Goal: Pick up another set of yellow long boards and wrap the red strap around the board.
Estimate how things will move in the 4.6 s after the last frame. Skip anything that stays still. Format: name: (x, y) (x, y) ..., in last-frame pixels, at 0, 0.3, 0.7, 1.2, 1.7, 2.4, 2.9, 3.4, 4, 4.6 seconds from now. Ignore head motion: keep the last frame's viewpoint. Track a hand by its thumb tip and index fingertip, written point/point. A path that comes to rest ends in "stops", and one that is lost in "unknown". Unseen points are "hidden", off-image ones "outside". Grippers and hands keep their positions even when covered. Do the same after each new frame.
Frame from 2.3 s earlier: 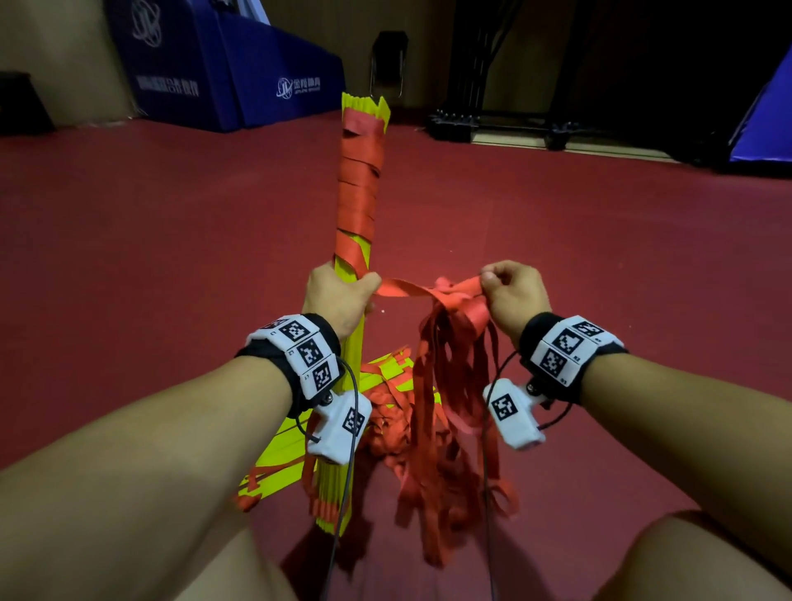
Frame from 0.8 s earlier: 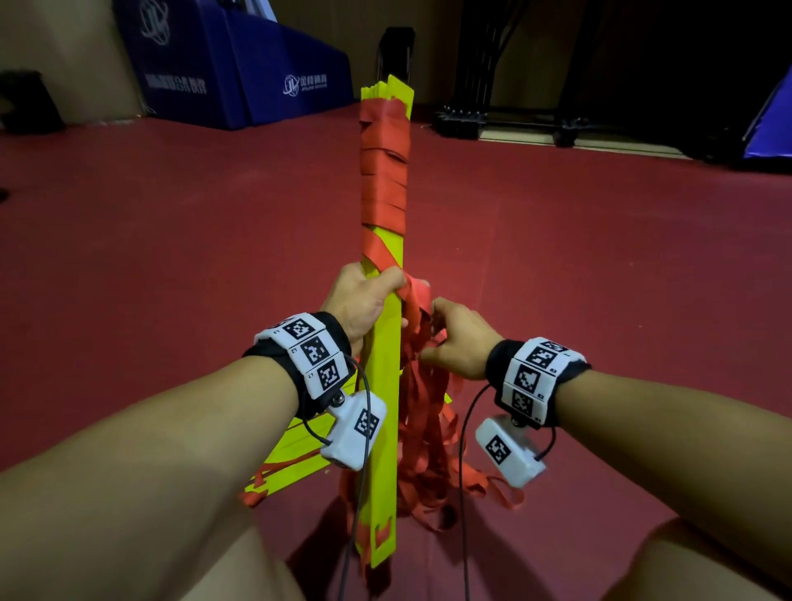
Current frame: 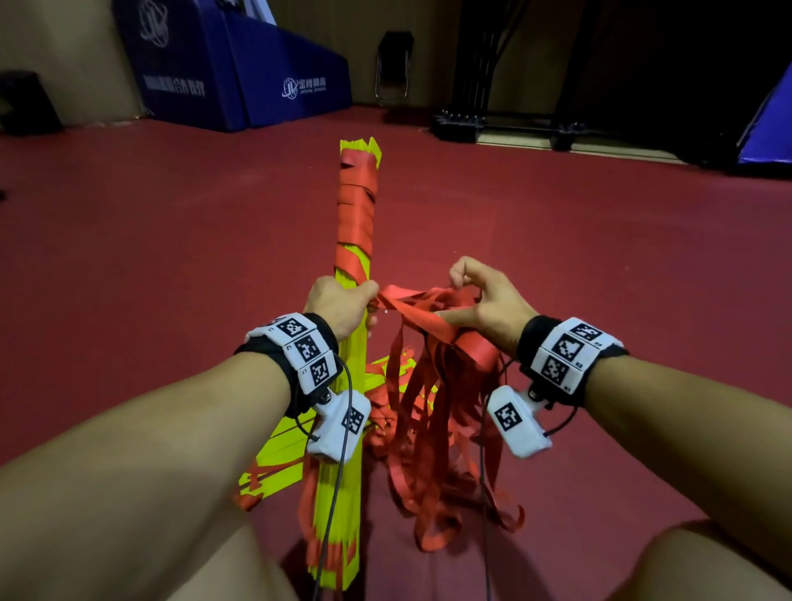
bundle of long yellow boards: (350, 335) (352, 333) (350, 333) (348, 334) (383, 307) (362, 317) (373, 332) (370, 335) (368, 341) (364, 341)
long red strap: (445, 372) (440, 372) (436, 371) (430, 356) (436, 357) (427, 349) (433, 368) (425, 392) stops
left hand: (373, 291)/(373, 306) (375, 291)/(376, 303) (372, 295)/(374, 308) (374, 292)/(375, 305) (436, 294)/(422, 274) (388, 304)/(385, 297) (429, 329)/(403, 319) (408, 308)/(400, 306) (413, 311)/(396, 310) (408, 316)/(390, 312)
right hand: (434, 322)/(456, 292) (439, 337)/(433, 308) (434, 296)/(449, 314) (485, 260)/(472, 282) (435, 272)/(442, 276) (450, 267)/(436, 293) (475, 249)/(467, 272) (471, 301)/(463, 308) (425, 282)/(416, 307) (474, 301)/(463, 299)

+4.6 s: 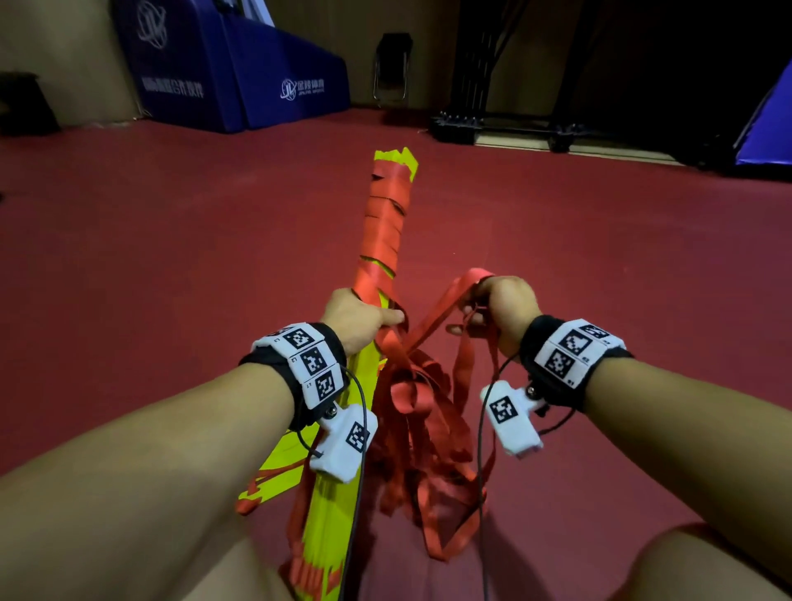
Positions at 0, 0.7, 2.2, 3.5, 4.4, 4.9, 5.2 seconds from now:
bundle of long yellow boards: (364, 344) (366, 341) (350, 348) (353, 345) (362, 335) (340, 343) (339, 344)
long red strap: (423, 394) (415, 403) (433, 369) (414, 394) (411, 396) (409, 399) (406, 399)
left hand: (407, 319)/(390, 315) (404, 318)/(391, 312) (383, 334)/(371, 331) (392, 316)/(380, 321) (408, 308)/(389, 313) (375, 317)/(361, 317) (379, 318)/(364, 319)
right hand: (474, 304)/(463, 302) (465, 348)/(469, 340) (484, 226)/(465, 253) (524, 301)/(509, 316) (404, 373)/(413, 332) (464, 311)/(444, 303) (523, 292)/(529, 281)

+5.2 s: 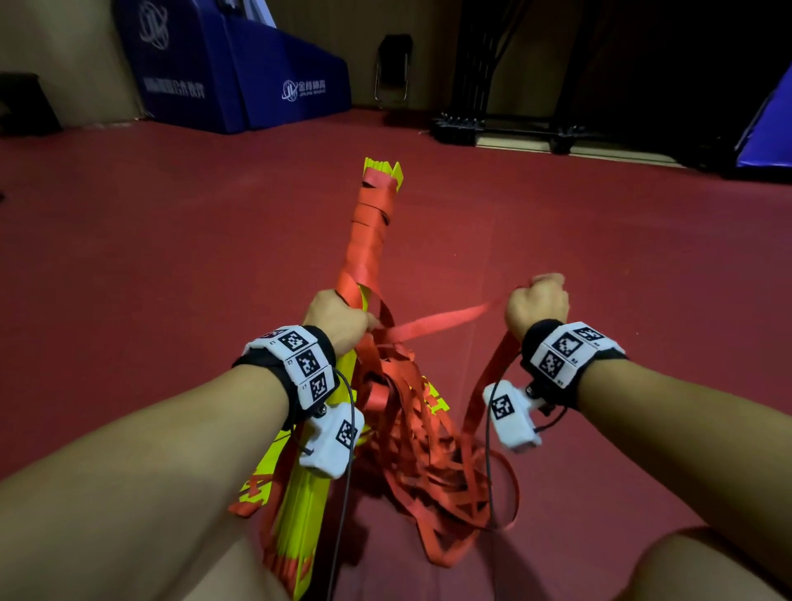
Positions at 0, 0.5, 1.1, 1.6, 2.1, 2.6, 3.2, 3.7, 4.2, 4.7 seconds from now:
bundle of long yellow boards: (342, 347) (364, 342) (359, 339) (350, 339) (344, 357) (358, 336) (336, 319) (361, 313) (342, 309) (319, 312)
long red strap: (408, 403) (418, 410) (416, 411) (411, 397) (428, 369) (429, 370) (449, 374) (404, 405) (424, 386) (433, 372)
left hand: (382, 321)/(367, 322) (393, 323)/(385, 317) (390, 320)/(378, 312) (392, 314)/(369, 319) (378, 328)/(370, 329) (398, 326)/(381, 324) (369, 290)/(350, 302) (393, 302)/(387, 294) (377, 299)/(372, 283) (341, 288)/(326, 289)
right hand: (527, 295)/(533, 285) (400, 400)/(401, 354) (405, 382)/(402, 367) (417, 354)/(426, 364) (463, 283)/(456, 288) (430, 320)/(427, 312) (501, 295)/(496, 301) (423, 340)/(434, 313) (443, 345)/(433, 352) (505, 303)/(501, 306)

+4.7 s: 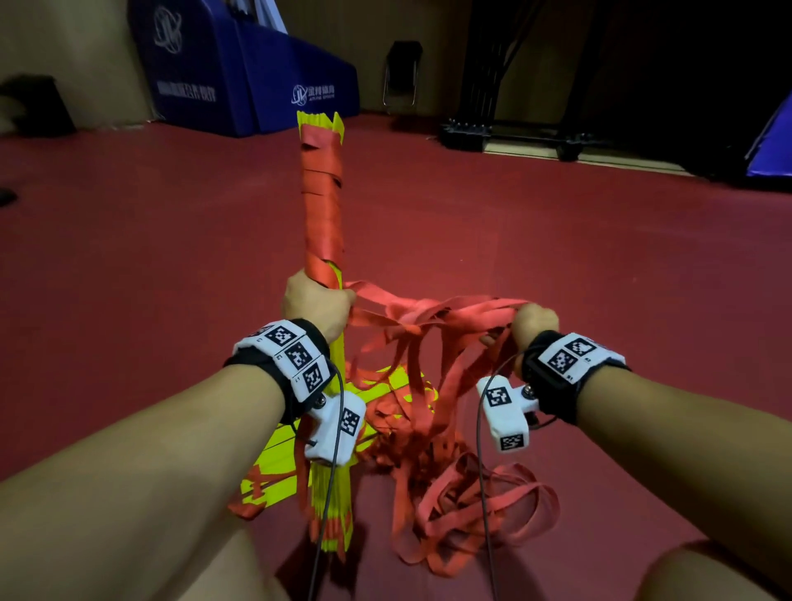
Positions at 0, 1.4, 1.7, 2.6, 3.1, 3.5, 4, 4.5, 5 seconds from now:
bundle of long yellow boards: (328, 316) (380, 320) (391, 328) (379, 326) (377, 330) (375, 336) (382, 338) (386, 332) (392, 328)
long red strap: (439, 378) (420, 417) (422, 424) (419, 419) (439, 420) (436, 422) (437, 416) stops
left hand: (350, 292)/(335, 294) (428, 301)/(415, 295) (451, 293)/(436, 300) (425, 278)/(403, 307) (438, 277)/(403, 301) (447, 306)/(406, 295) (416, 321)/(406, 315) (418, 320)/(413, 314) (431, 320)/(418, 298)
right hand: (513, 311)/(509, 313) (411, 334)/(435, 274) (394, 323)/(400, 283) (401, 306)/(414, 319) (430, 269)/(436, 282) (428, 265)/(436, 280) (441, 278)/(443, 291) (425, 296)/(435, 312) (430, 288)/(434, 309)

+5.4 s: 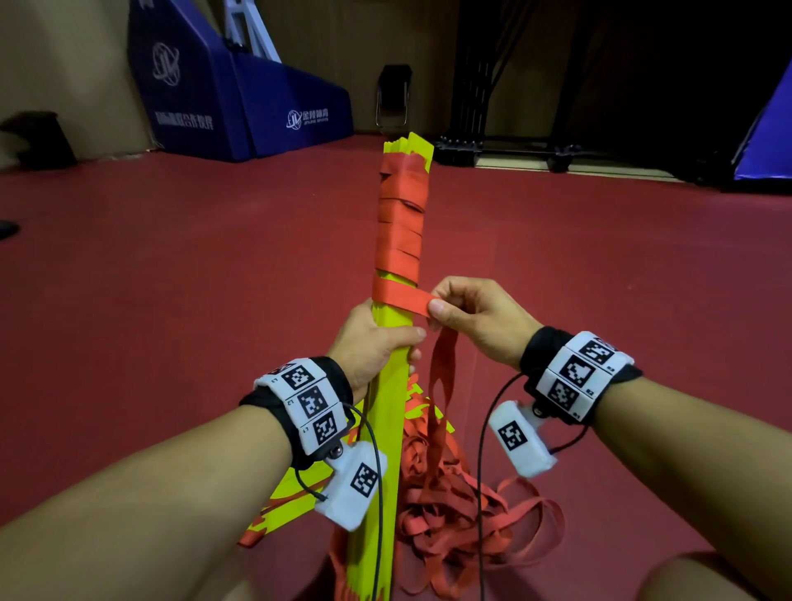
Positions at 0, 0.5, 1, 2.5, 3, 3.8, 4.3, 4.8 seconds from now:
bundle of long yellow boards: (392, 347) (410, 346) (408, 349) (419, 351) (400, 380) (420, 359) (425, 335) (422, 344)
long red strap: (437, 427) (461, 426) (463, 429) (462, 432) (458, 483) (451, 482) (452, 465) (464, 466)
left hand: (423, 337)/(416, 321) (435, 337)/(439, 319) (450, 330)/(433, 312) (423, 318)/(432, 314) (449, 377)/(416, 340) (441, 344)/(449, 352) (448, 337)/(436, 330) (428, 325)/(435, 326)
right hand: (427, 304)/(430, 316) (418, 304)/(416, 296) (409, 305)/(413, 309) (429, 294)/(446, 330) (410, 313)/(435, 349) (421, 314)/(438, 330) (422, 284)/(439, 305) (450, 318)/(454, 328)

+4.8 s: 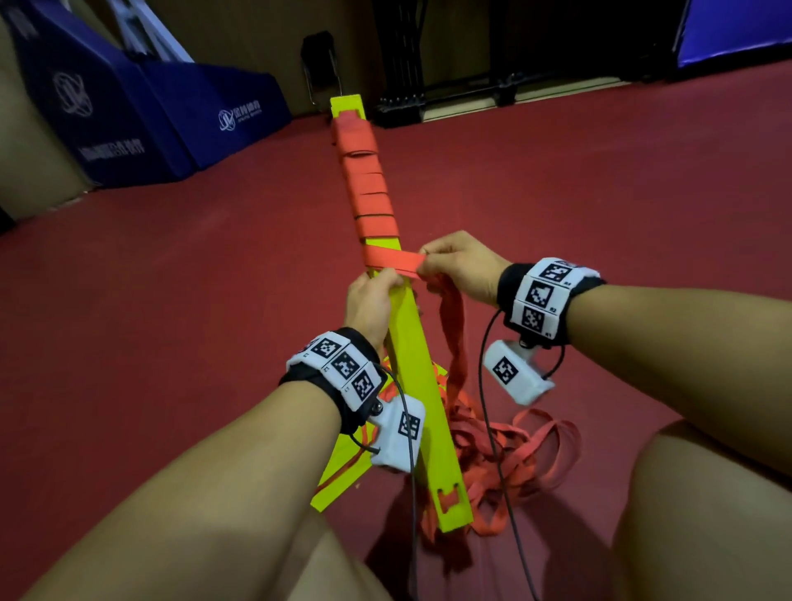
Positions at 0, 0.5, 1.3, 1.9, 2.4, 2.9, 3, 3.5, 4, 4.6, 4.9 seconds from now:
bundle of long yellow boards: (396, 305) (379, 303) (381, 300) (372, 297) (360, 295) (366, 295) (365, 298) (365, 302) (394, 304) (411, 321) (406, 319)
long red strap: (463, 409) (459, 401) (467, 401) (444, 402) (447, 400) (451, 400) (452, 399) (467, 395) (476, 395) (492, 411) (487, 415)
left hand: (397, 285)/(403, 284) (371, 252)/(387, 278) (389, 240)/(389, 278) (371, 236)/(385, 279) (356, 235)/(380, 280) (357, 240)/(391, 277) (356, 241)/(383, 279) (372, 243)/(386, 277) (416, 279)/(407, 278) (431, 297)/(428, 296) (429, 303)/(418, 298)
right hand: (415, 271)/(421, 280) (412, 266)/(426, 284) (418, 261)/(408, 259) (408, 315)/(421, 312) (413, 265)/(401, 280) (395, 266)/(406, 290) (401, 262)/(417, 281) (405, 244)/(414, 265) (401, 252)/(411, 262) (402, 264)/(419, 275) (398, 270)/(421, 281)

